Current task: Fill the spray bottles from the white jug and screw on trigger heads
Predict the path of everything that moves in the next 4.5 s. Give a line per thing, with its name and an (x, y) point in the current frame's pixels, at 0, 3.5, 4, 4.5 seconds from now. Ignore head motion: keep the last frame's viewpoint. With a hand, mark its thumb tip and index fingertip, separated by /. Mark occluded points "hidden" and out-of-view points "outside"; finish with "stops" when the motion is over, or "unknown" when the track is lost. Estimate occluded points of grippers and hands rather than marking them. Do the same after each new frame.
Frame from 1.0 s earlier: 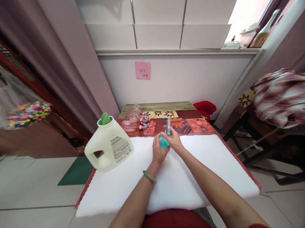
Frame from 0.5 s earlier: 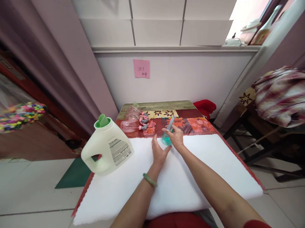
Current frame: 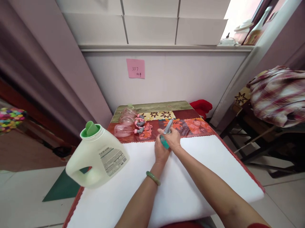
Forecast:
grey trigger spray head with tube: (168, 127) (168, 126) (178, 114) (195, 121)
right hand: (161, 130)/(163, 132) (167, 131)/(169, 118) (175, 117)/(181, 105) (195, 127)/(194, 123)

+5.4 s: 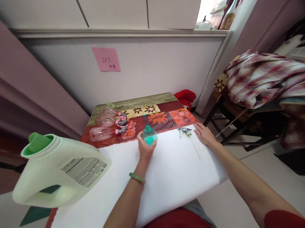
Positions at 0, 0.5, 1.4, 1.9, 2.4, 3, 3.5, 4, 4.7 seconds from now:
left hand: (155, 140)/(144, 133) (155, 137)/(145, 131) (154, 144)/(144, 133) (158, 145)/(139, 131) (156, 144)/(141, 131) (138, 139)/(135, 131) (142, 165)/(136, 155) stops
right hand: (196, 130)/(194, 125) (194, 126)/(192, 122) (195, 128)/(194, 127) (192, 125)/(193, 125) (185, 131)/(188, 130) (202, 127)/(200, 130) (173, 141)/(176, 133) (145, 146)/(154, 131) (149, 143)/(161, 127)

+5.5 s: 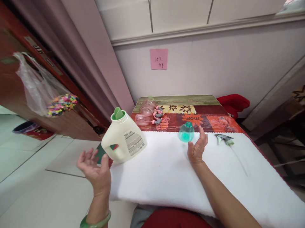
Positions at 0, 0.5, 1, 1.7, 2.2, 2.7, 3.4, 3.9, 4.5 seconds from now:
white jug with green spout: (123, 138) (124, 138) (124, 138) (134, 142) (146, 141) (142, 142) (142, 139) (144, 134) (144, 134)
right hand: (190, 141)/(201, 129) (190, 140)/(201, 128) (190, 140)/(200, 128) (158, 149)/(161, 129) (154, 148)/(154, 135) (156, 150)/(155, 139) (168, 136)/(162, 129) (174, 131)/(172, 121) (176, 130)/(173, 122)

